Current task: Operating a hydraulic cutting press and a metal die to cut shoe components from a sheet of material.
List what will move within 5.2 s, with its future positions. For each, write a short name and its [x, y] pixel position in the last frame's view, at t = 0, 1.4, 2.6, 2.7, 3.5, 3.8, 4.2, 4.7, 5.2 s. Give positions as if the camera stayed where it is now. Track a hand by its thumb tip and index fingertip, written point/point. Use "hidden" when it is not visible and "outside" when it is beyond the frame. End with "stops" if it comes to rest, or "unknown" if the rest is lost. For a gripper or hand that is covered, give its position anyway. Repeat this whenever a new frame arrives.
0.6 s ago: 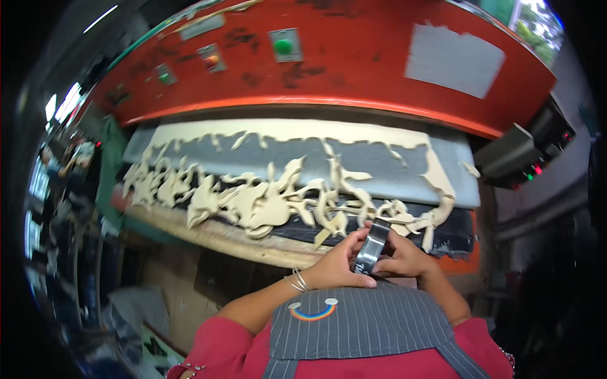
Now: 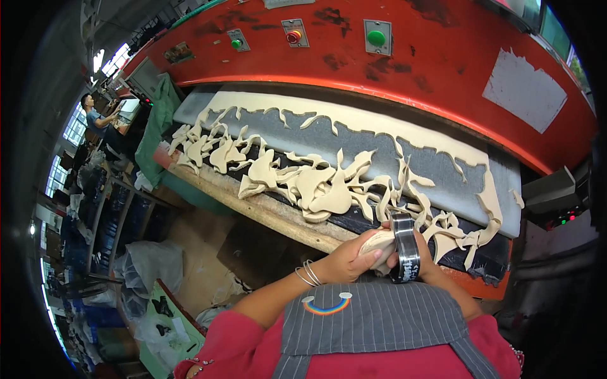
metal cutting die: [405, 248] hidden hidden hidden [375, 227] stops
large bunch of cream foam cutouts: [327, 192] [238, 167] [183, 141] [176, 132] [191, 144] [156, 152] [185, 239] [173, 304] [192, 325]
small stack of cream foam cutouts: [378, 246] [320, 186] [222, 134] [210, 139] [190, 174] [210, 168] [203, 183] [175, 270] hidden
left hand: [380, 258]/[387, 235] [227, 155]/[233, 152] [170, 136]/[174, 130] [164, 128]/[172, 127] [185, 138]/[184, 132] [142, 153]/[156, 149] [163, 241]/[179, 218] [152, 318]/[152, 293] [166, 345]/[165, 321]
right hand: [382, 258]/[384, 226] [321, 195]/[328, 178] [213, 141]/[223, 127] [203, 145]/[214, 135] [195, 183]/[193, 161] [203, 174]/[211, 162] [199, 184]/[203, 180] [174, 276]/[173, 272] [176, 323]/[181, 326]

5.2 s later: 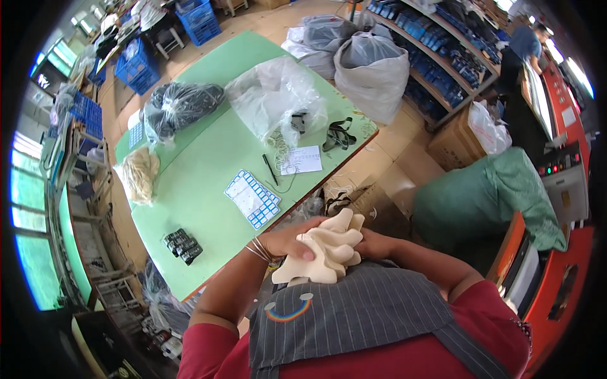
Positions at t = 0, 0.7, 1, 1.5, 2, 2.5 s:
large bunch of cream foam cutouts: [321, 250] [315, 254] [330, 257] [352, 280] [380, 298] [379, 289]
rubber band: hidden [295, 173] hidden hidden hidden [349, 292]
left hand: [311, 258]/[343, 222] [307, 267]/[314, 239] [327, 274]/[320, 244] [354, 305]/[329, 268] [381, 312]/[368, 289] [385, 298]/[364, 279]
right hand: [339, 253]/[325, 235] [300, 181]/[298, 178] [324, 235]/[326, 236] [339, 265]/[333, 265] [357, 259]/[372, 267] [359, 262]/[360, 296]

